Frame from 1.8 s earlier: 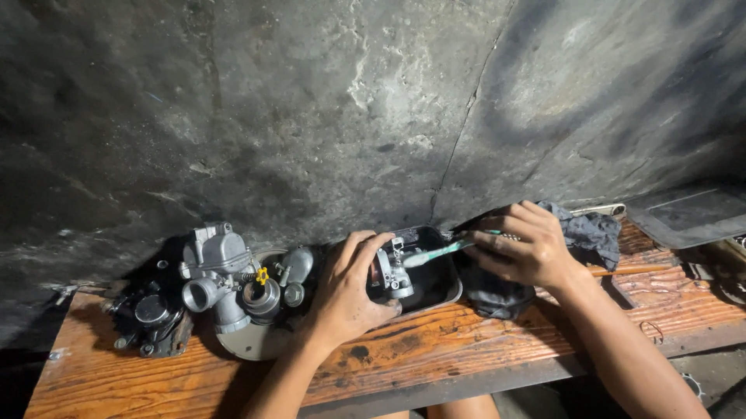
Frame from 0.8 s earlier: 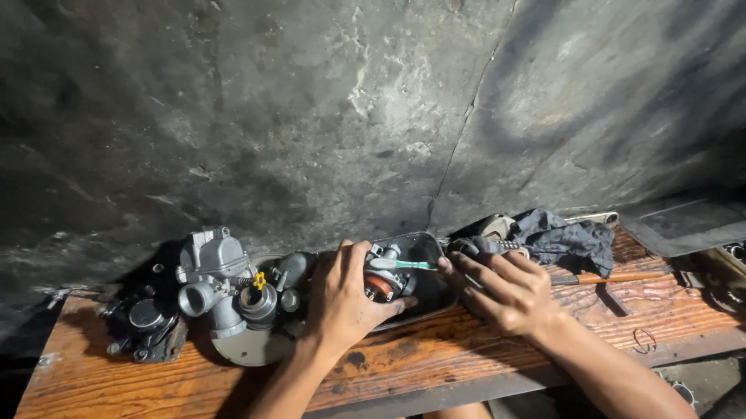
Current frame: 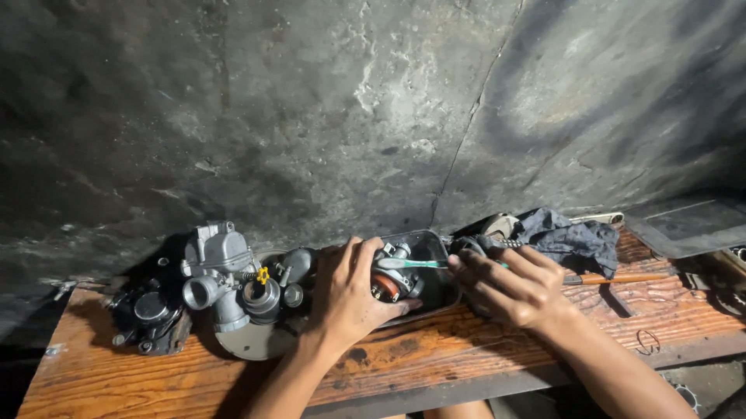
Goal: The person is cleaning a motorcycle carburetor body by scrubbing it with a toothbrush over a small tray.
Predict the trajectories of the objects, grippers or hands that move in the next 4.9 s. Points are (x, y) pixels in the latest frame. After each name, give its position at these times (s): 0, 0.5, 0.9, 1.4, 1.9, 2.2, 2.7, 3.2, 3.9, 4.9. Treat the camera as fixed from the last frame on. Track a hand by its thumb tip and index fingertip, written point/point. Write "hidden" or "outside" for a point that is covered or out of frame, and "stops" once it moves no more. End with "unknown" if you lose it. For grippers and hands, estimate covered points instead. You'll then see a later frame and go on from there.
green and white toothbrush: (430, 264) (446, 261) (451, 262) (455, 254) (451, 260) (458, 251) (449, 256) (444, 271) (442, 264) (445, 259)
left hand: (420, 306)/(382, 245) (420, 306)/(387, 246) (403, 305)/(390, 240) (392, 305)/(399, 241) (386, 306)/(405, 241) (383, 305)/(405, 238) (378, 300)/(404, 239) (388, 303)/(401, 239) (409, 301)/(386, 246) (415, 299)/(380, 240)
right hand: (453, 272)/(457, 269) (467, 263)/(488, 269) (466, 262)/(474, 255) (477, 253)/(488, 252) (463, 257)/(474, 252) (476, 249)/(472, 239) (471, 261)/(458, 245) (469, 263)/(460, 262) (469, 265)/(459, 250) (436, 281)/(445, 247)

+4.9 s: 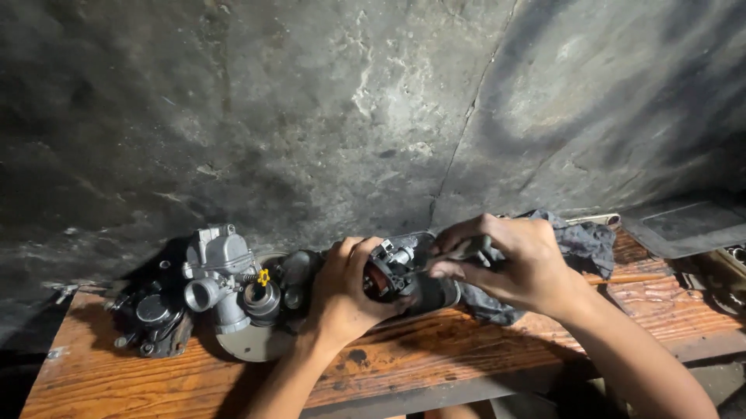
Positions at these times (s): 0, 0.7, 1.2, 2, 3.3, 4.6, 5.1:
small silver carburetor body: (390, 269) (388, 284) (390, 280) (387, 271) stops
green and white toothbrush: (443, 258) (379, 244) (370, 226) (453, 201) (444, 248) (448, 267) (445, 270)
left hand: (415, 300)/(379, 242) (407, 303)/(380, 253) (407, 305)/(378, 256) (401, 303)/(380, 243) (377, 300)/(393, 239) (387, 307)/(384, 243) (397, 306)/(380, 246)
right hand: (434, 281)/(442, 247) (374, 261)/(385, 247) (362, 247)/(378, 228) (464, 163)/(467, 156) (486, 260)/(478, 242) (482, 247)/(490, 266) (468, 251)/(463, 256)

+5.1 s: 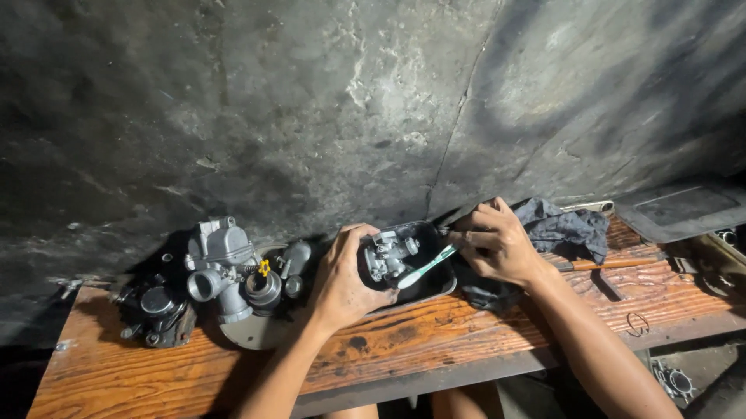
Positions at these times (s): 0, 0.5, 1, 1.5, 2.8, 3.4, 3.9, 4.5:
green and white toothbrush: (439, 257) (444, 245) (441, 254) (446, 249) (433, 236) (440, 243) (428, 263) (447, 245)
left hand: (393, 293)/(376, 235) (393, 296)/(374, 238) (393, 292)/(373, 225) (385, 290)/(378, 225) (371, 292)/(384, 222) (378, 296)/(400, 251) (384, 295)/(394, 251) (388, 293)/(382, 247)
right hand: (462, 238)/(457, 243) (461, 234)/(462, 235) (455, 243)/(459, 245) (465, 237)/(476, 245) (461, 237)/(454, 227) (463, 234)/(471, 238) (446, 246)/(463, 258) (475, 229)/(478, 238)

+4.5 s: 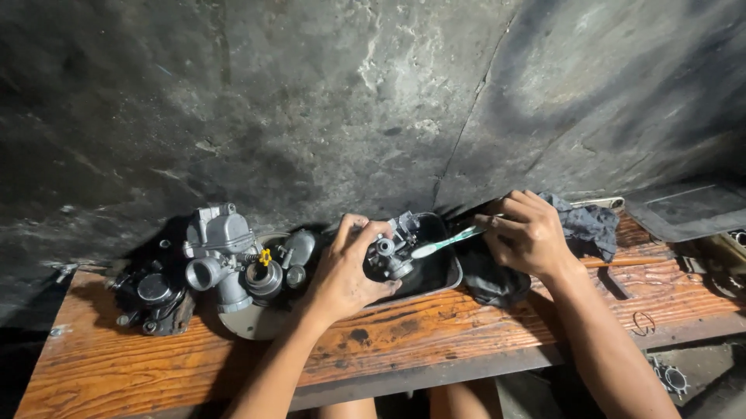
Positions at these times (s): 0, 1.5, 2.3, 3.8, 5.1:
green and white toothbrush: (456, 239) (448, 243) (441, 242) (457, 239) (439, 248)
left hand: (394, 286)/(389, 239) (390, 294)/(402, 250) (393, 290)/(392, 247) (404, 276)/(397, 221) (402, 274)/(404, 245)
right hand: (485, 223)/(488, 232) (483, 226)/(470, 228) (460, 238)/(458, 224) (470, 237)/(475, 223) (455, 246)/(464, 238)

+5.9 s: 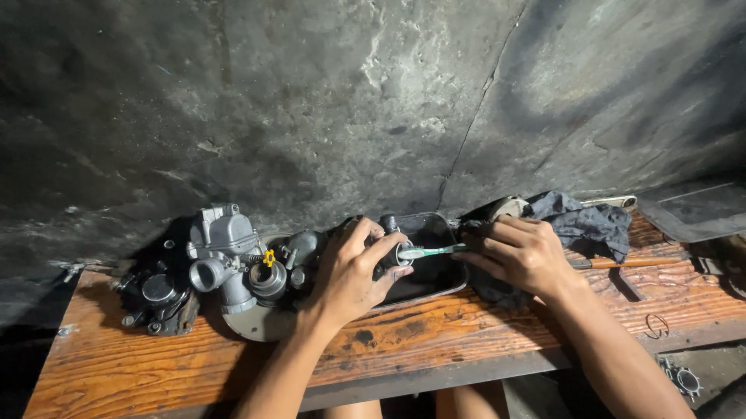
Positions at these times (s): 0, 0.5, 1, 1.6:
left hand: (405, 270)/(404, 244) (405, 269)/(402, 240) (408, 275)/(408, 244) (411, 286)/(412, 254)
right hand: (462, 252)/(485, 255) (479, 248)/(483, 244) (475, 259)/(478, 251) (460, 257)/(470, 242)

